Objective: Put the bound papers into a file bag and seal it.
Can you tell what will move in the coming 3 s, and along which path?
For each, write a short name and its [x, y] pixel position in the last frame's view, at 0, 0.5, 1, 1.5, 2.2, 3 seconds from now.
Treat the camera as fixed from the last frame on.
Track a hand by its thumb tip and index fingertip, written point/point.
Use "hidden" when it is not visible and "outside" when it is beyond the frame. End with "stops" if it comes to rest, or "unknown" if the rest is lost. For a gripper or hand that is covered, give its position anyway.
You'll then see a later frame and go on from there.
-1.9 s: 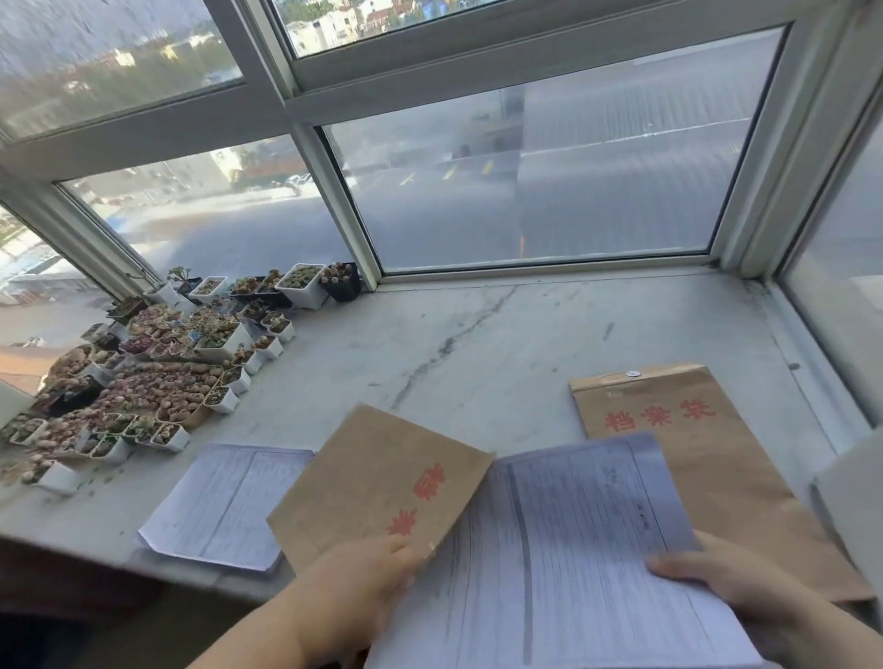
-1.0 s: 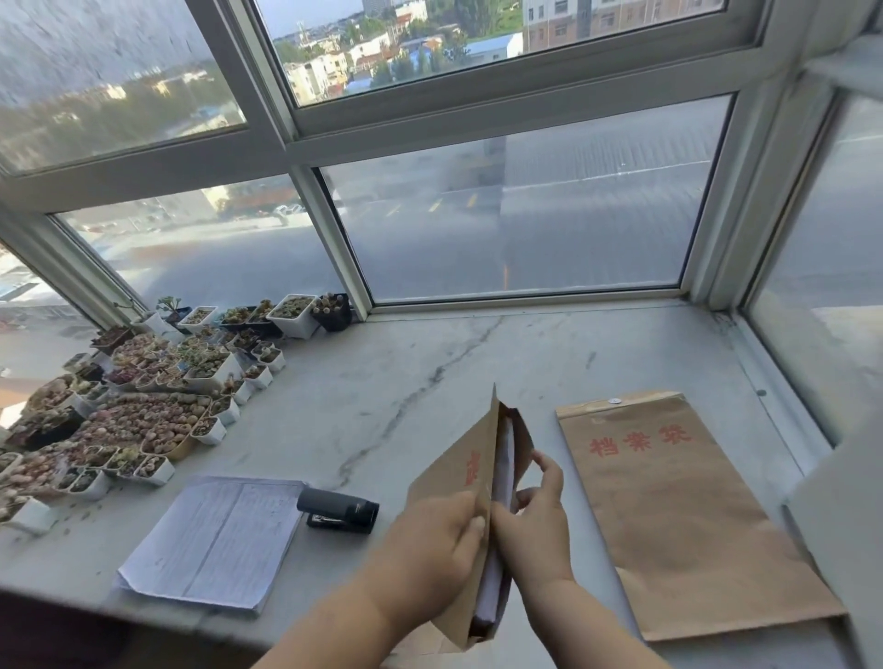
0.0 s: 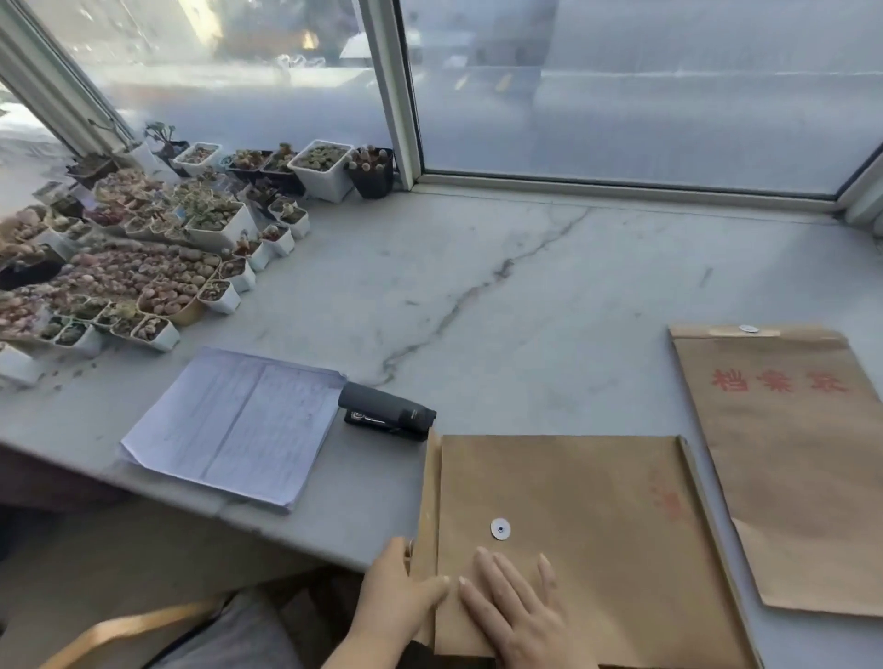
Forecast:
brown paper file bag: [573, 545] [591, 540] [592, 544] [596, 548] [595, 568] [584, 516]
left hand: [445, 579]/[427, 562] [470, 594]/[485, 578] [479, 583]/[486, 568] [531, 584]/[537, 566] [509, 535]/[499, 530] [522, 507]/[541, 509]
right hand: [489, 610]/[466, 557] [486, 551]/[473, 528] [494, 564]/[466, 554] [501, 564]/[510, 579] [541, 490]/[535, 505] [506, 497]/[517, 519]

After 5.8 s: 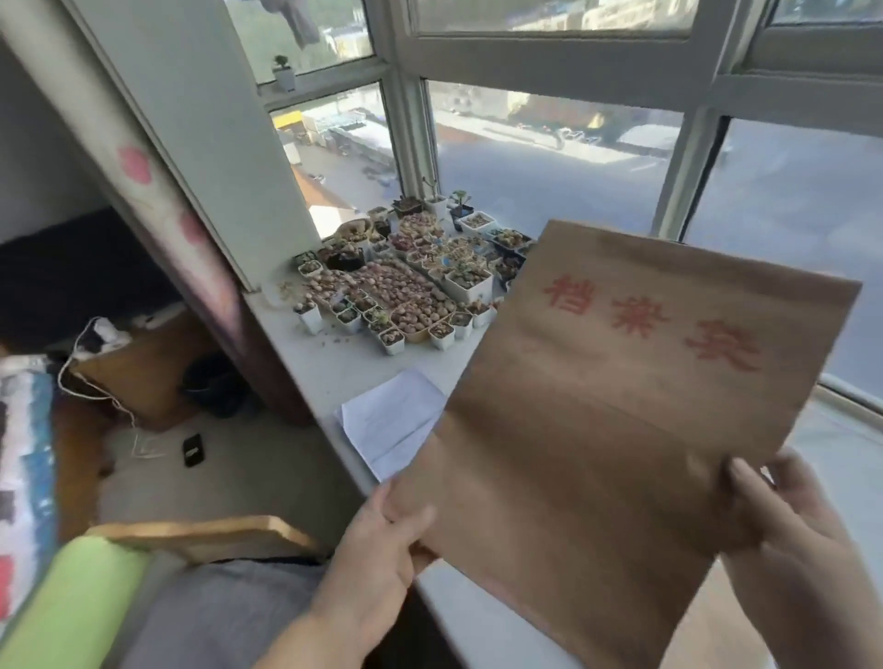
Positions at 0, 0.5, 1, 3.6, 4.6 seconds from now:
stack of printed white papers: [390, 421] [390, 421] [390, 421] outside [651, 628]
brown paper file bag: [628, 435] [392, 366] [342, 370] [493, 498] [491, 492]
left hand: [439, 507]/[440, 471] [293, 343]/[280, 328] [359, 381]/[357, 396] [472, 565]/[500, 561] [502, 566]/[497, 576]
right hand: [726, 478]/[731, 466] [460, 367]/[454, 368] [363, 438]/[374, 392] outside outside/[664, 645]

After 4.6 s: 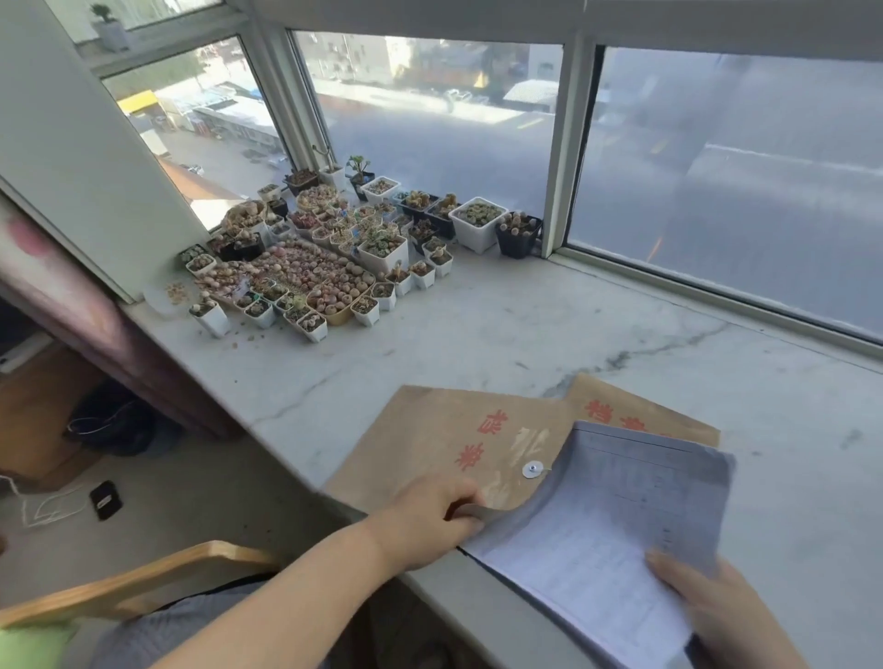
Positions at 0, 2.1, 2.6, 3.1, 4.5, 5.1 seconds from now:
brown paper file bag: [448, 448] [643, 497] [721, 592] [725, 582] [766, 594] [774, 501]
right hand: [636, 562]/[628, 542] [717, 450]/[718, 487] [623, 513]/[619, 510] [609, 506]/[618, 518] outside/[725, 637] outside/[873, 550]

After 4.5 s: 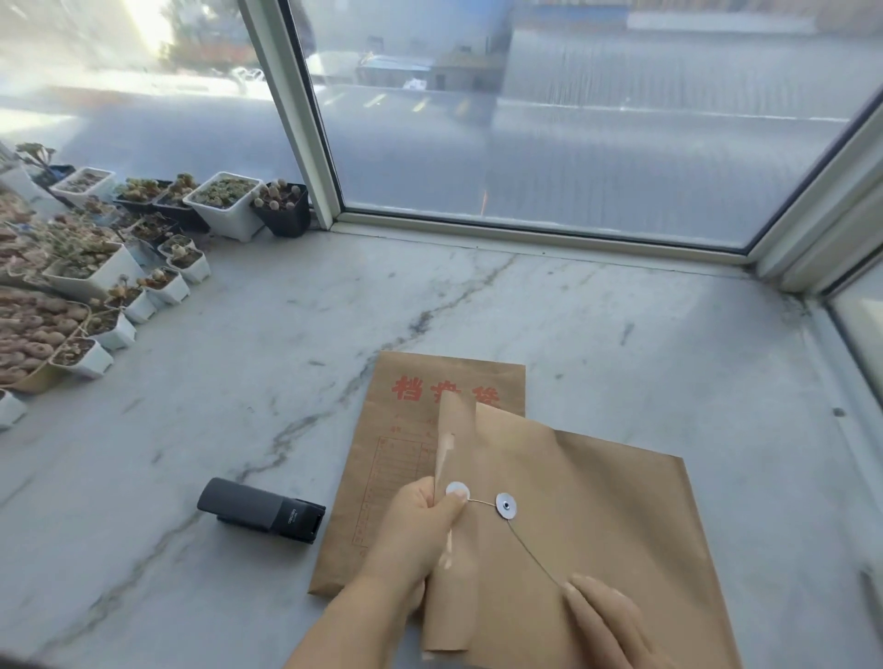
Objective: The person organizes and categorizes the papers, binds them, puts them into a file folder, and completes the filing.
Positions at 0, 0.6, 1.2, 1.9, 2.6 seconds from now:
brown paper file bag: [573, 545] [554, 444] [435, 471] stops
black stapler: [261, 510] [261, 510] [271, 520] [395, 434] [438, 452]
left hand: [468, 492]/[469, 509] [459, 516]/[443, 474] [300, 504]/[314, 453] [358, 408]/[376, 404] [358, 452]/[354, 446]
right hand: [568, 655]/[549, 610] [666, 469]/[643, 462] [502, 506]/[529, 487] [475, 527]/[496, 533] [505, 533]/[518, 509]

